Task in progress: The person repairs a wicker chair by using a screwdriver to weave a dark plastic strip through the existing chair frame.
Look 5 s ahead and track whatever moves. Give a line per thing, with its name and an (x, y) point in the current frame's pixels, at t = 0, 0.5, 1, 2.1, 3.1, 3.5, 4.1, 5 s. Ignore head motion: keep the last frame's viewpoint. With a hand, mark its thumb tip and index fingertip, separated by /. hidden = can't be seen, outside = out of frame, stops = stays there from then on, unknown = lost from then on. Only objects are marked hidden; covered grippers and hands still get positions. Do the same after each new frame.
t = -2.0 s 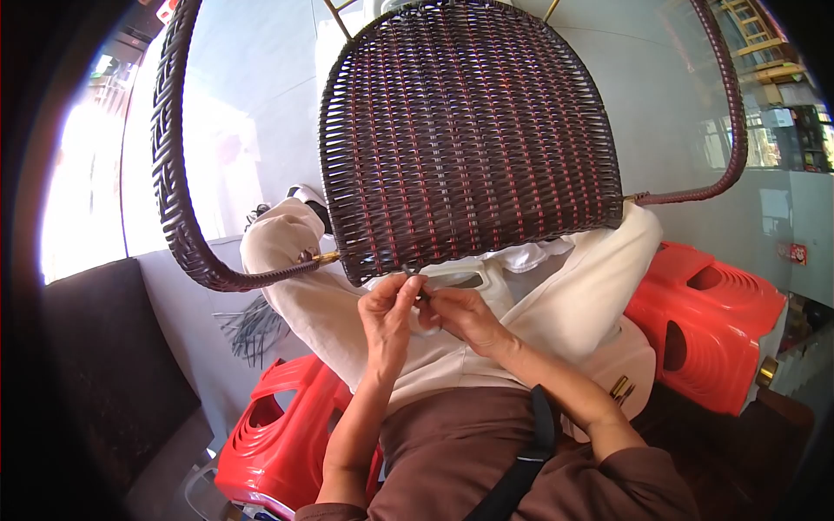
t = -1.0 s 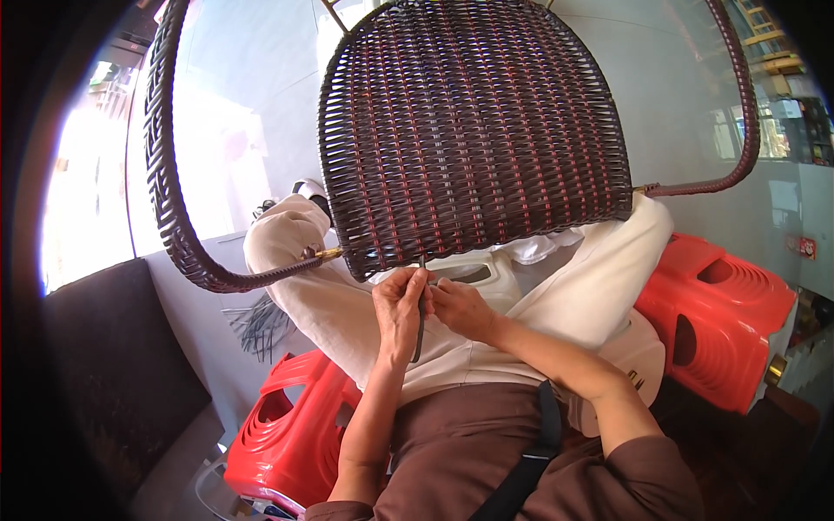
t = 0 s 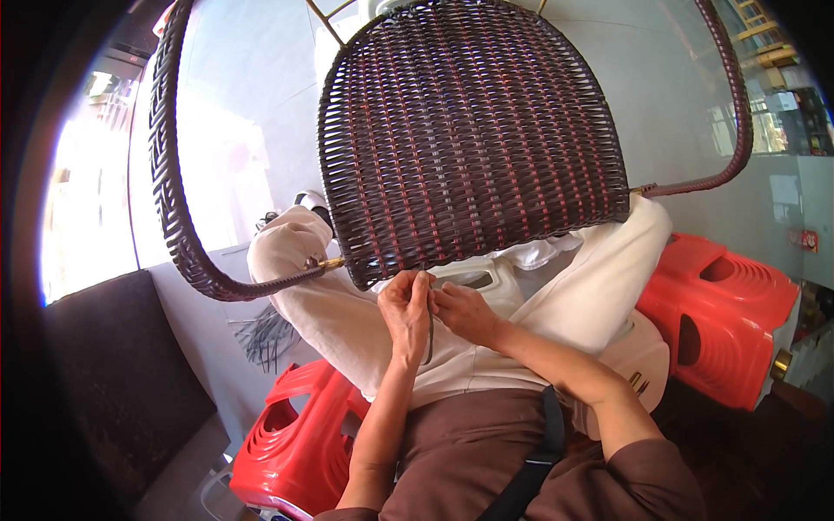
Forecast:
dark plastic weaving strip: (430, 323) (435, 315) (443, 307) stops
yellow and black screwdriver: (633, 380) (633, 380) (633, 380) (633, 380) (555, 325) (513, 275) (491, 271) (474, 280)
right hand: (435, 313)/(431, 309) (437, 312)/(430, 304) (479, 305)/(467, 290) (640, 393)/(649, 394) (564, 334)/(545, 299) (511, 295)/(496, 269) (492, 282)/(485, 263) (470, 289)/(468, 276)

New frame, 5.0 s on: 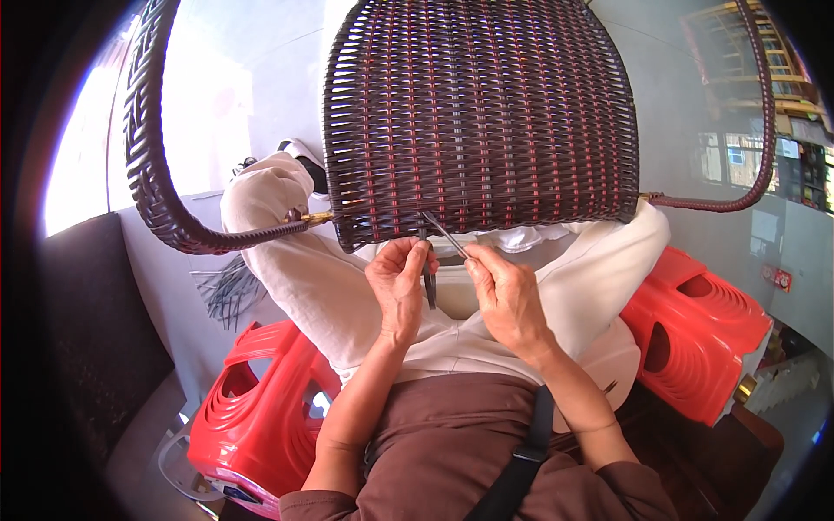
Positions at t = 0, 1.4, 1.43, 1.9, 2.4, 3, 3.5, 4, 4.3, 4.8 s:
yellow and black screwdriver: (467, 257) (462, 255) (462, 255) (480, 254) (484, 239) (488, 233) (496, 224) (494, 225) stops
right hand: (468, 267)/(467, 253) (458, 260)/(461, 240) (458, 260)/(461, 240) (482, 263)/(484, 244) (488, 244)/(490, 244) (494, 228)/(491, 241) (497, 216)/(494, 237) (496, 221)/(495, 237) (492, 215)/(492, 235) (490, 217)/(490, 239)

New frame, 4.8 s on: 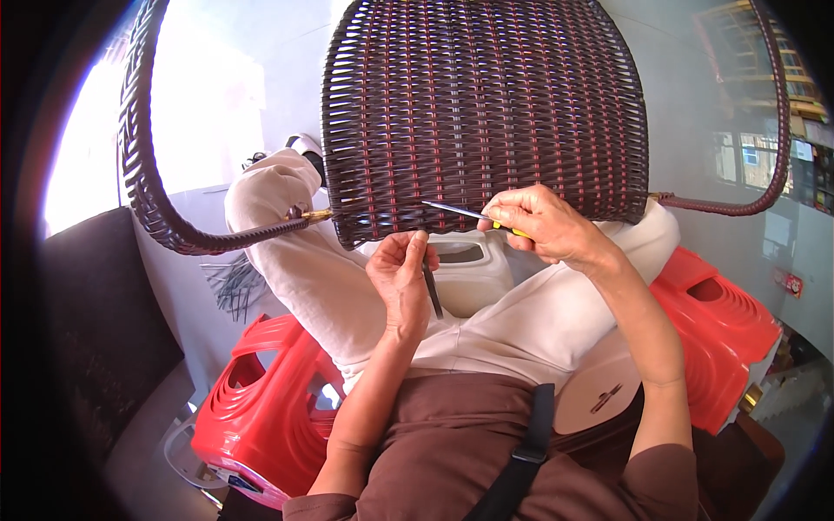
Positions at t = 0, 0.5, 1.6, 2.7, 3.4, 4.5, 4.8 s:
dark plastic weaving strip: (431, 287) (430, 288) (430, 284) (429, 287) (436, 279) (419, 231) (422, 230)
yellow and black screwdriver: (493, 220) (500, 226) (462, 216) (476, 198) (478, 196) (444, 126) (463, 94)
left hand: (421, 234)/(425, 238) (422, 235)/(427, 239) (422, 237)/(428, 242) (423, 236)/(427, 242) (423, 241)/(427, 244) (434, 260)/(441, 255) (438, 285)/(444, 284)
right hand: (491, 216)/(492, 238) (493, 236)/(487, 215) (486, 241)/(486, 223) (477, 203)/(473, 196) (480, 201)/(474, 196) (422, 145)/(430, 145) (433, 111)/(438, 114)

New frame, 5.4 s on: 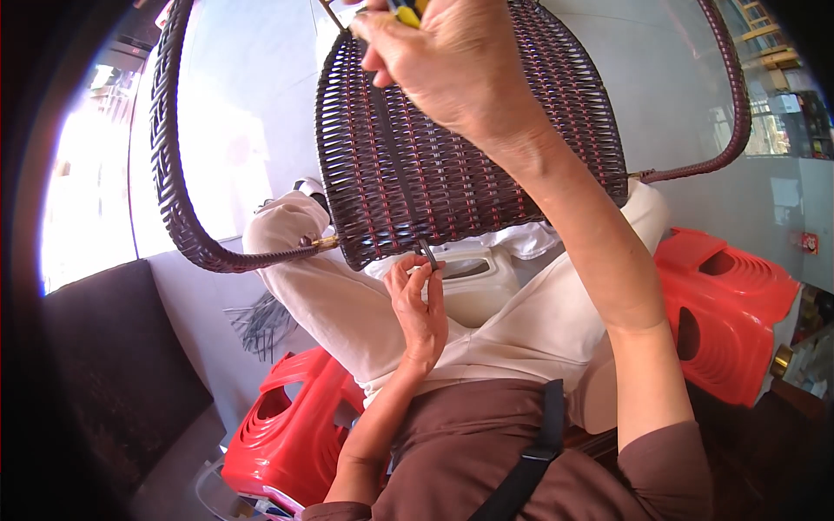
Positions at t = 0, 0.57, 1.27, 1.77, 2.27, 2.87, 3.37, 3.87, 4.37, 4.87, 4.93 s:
dark plastic weaving strip: (401, 182) (359, 124) (365, 121) (381, 101) (305, 7) (325, 326) (422, 288) (454, 290) (446, 290) (427, 281) (430, 281)
yellow and black screwdriver: (404, 10) hidden hidden hidden hidden (409, 245) (450, 275) (471, 249) (458, 248) (446, 221) (448, 217)
left hand: (435, 272)/(433, 263) (396, 227)/(385, 198) (405, 208)/(403, 213) (403, 177)/(413, 184) outside (187, 418)/(203, 428) (381, 210)/(393, 212) (395, 233)/(405, 236) (407, 225)/(411, 222) (401, 234)/(412, 238) (401, 234)/(413, 237)

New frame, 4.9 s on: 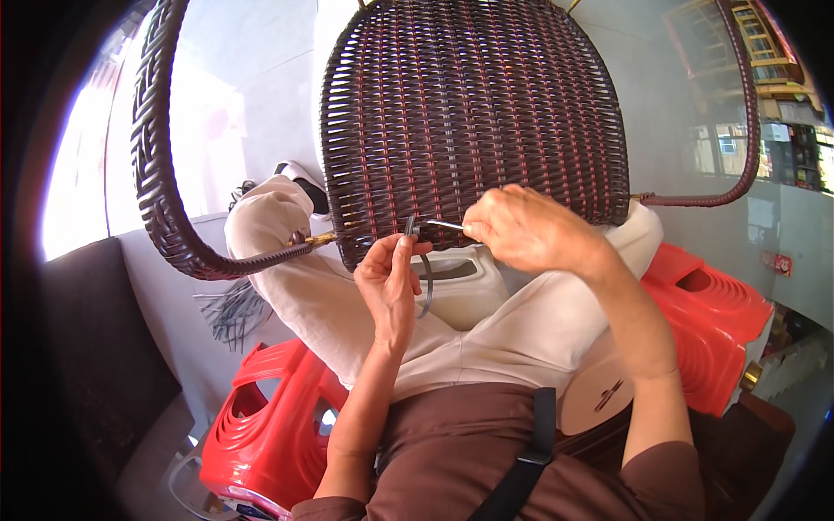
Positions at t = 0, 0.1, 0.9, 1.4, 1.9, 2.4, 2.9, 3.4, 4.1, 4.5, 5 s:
dark plastic weaving strip: (429, 287) (431, 287) (446, 280) (434, 320) (437, 320) (438, 319) (446, 318) (468, 296) (449, 313) (437, 299) (451, 293)
yellow and black screwdriver: (459, 228) (461, 223) (451, 259) (448, 263) (447, 262) (448, 262) (447, 260) (475, 247) (454, 237) (445, 241) (445, 240)
left hand: (405, 236)/(415, 240) (405, 235)/(416, 239) (402, 238)/(412, 242) (406, 236)/(414, 252) (408, 236)/(417, 252) (411, 238)/(420, 246) (414, 230)/(424, 244) (414, 228)/(425, 244) (419, 232)/(432, 245) stops
right hand: (466, 227)/(480, 232) (466, 226)/(482, 233) (455, 279)/(458, 259) (450, 277)/(453, 253) (449, 276)/(453, 253) (449, 276)/(454, 253) (449, 275)/(455, 253) (482, 260)/(478, 238) (467, 253)/(460, 238) (455, 267)/(453, 236) (456, 264)/(453, 236)

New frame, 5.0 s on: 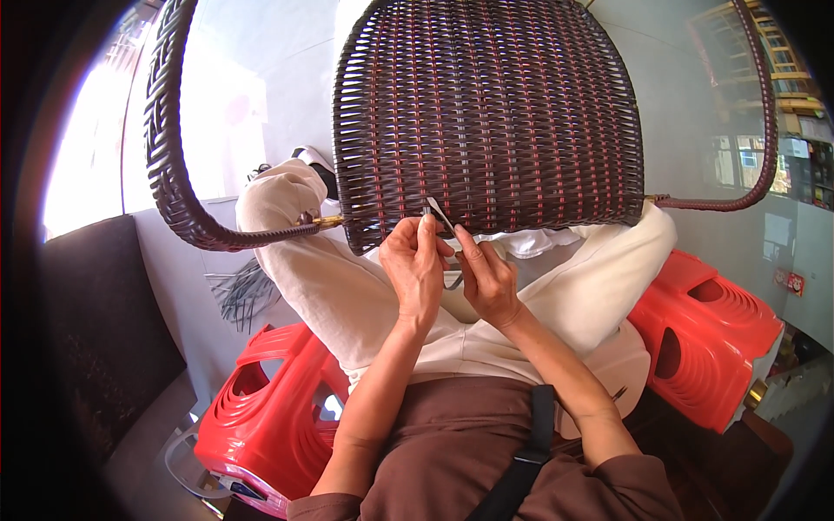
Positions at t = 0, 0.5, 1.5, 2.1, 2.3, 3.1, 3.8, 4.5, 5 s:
dark plastic weaving strip: (455, 283) (433, 289) (454, 301) (451, 298) (451, 299) (450, 303) (458, 258) (456, 254) (425, 197)
yellow and black screwdriver: (452, 229) (454, 230) (460, 210) (450, 216) (451, 218) (451, 218) (444, 176) (434, 168) (413, 92)
left hand: (431, 214)/(442, 230) (425, 225)/(437, 234) (432, 223)/(445, 231) (431, 223)/(444, 231) (431, 222)/(444, 229) (430, 205)/(442, 218) (430, 230)/(438, 238) (435, 231)/(442, 237) (434, 250)/(441, 249)
right hand: (463, 254)/(460, 225) (461, 255)/(462, 225) (477, 233)/(467, 208) (463, 249)/(456, 215) (464, 246)/(459, 216) (463, 243)/(460, 216) (442, 185)/(437, 169) (438, 177)/(439, 166) (426, 88)/(431, 87)

